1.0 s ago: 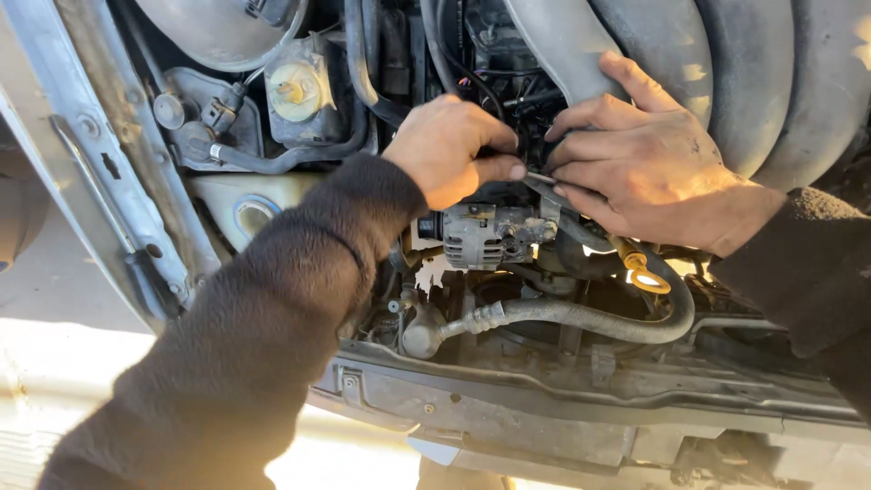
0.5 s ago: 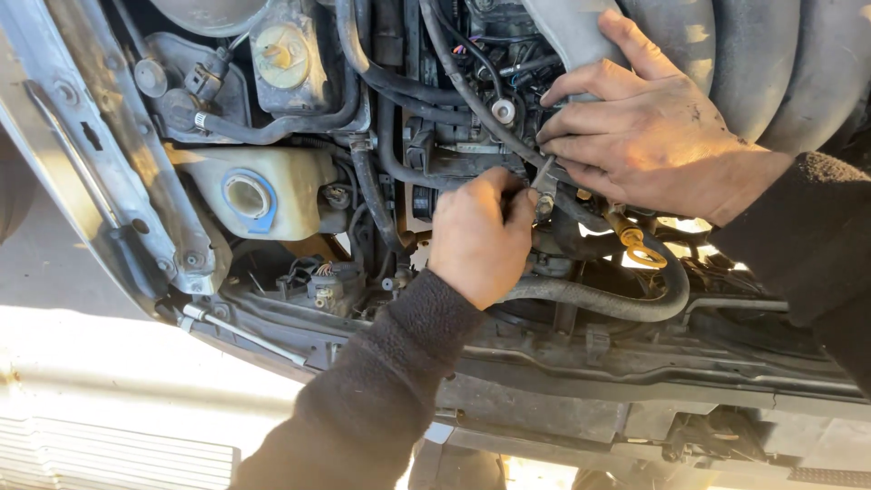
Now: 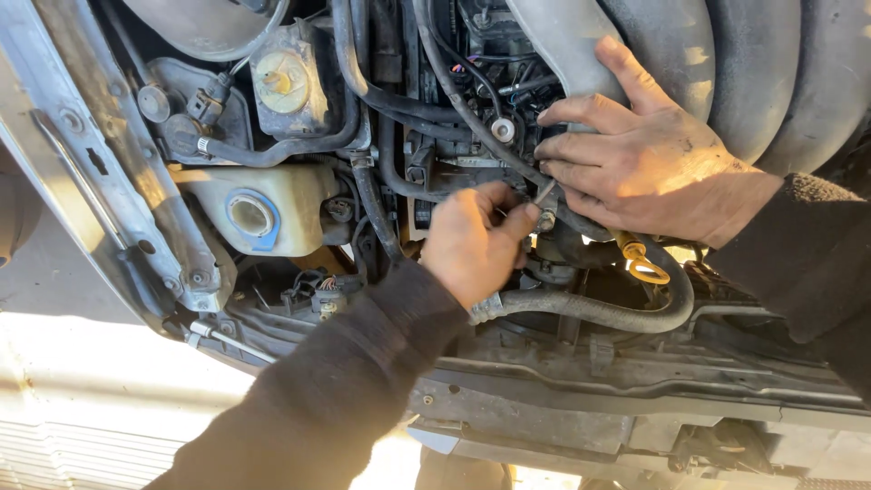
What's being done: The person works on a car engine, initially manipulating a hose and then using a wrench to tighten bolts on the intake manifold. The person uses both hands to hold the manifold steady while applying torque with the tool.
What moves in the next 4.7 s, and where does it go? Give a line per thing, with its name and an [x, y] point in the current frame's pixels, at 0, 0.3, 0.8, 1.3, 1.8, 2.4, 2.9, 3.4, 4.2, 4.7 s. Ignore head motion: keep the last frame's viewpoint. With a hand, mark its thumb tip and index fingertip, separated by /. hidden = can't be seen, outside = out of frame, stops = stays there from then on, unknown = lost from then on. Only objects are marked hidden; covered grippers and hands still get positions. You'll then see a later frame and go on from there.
small metal wrench: [538, 199] [529, 168] [527, 185] [533, 195] [526, 177] [537, 203] [527, 174] [533, 196] [532, 189] [532, 181]
left hand: [535, 211]/[528, 220] [524, 173]/[510, 164] [518, 193]/[501, 189] [530, 204]/[513, 198] [524, 191]/[506, 182] [523, 217]/[528, 211] [502, 191]/[514, 169] [520, 219]/[530, 191] [495, 214]/[520, 173] [525, 192]/[523, 175]

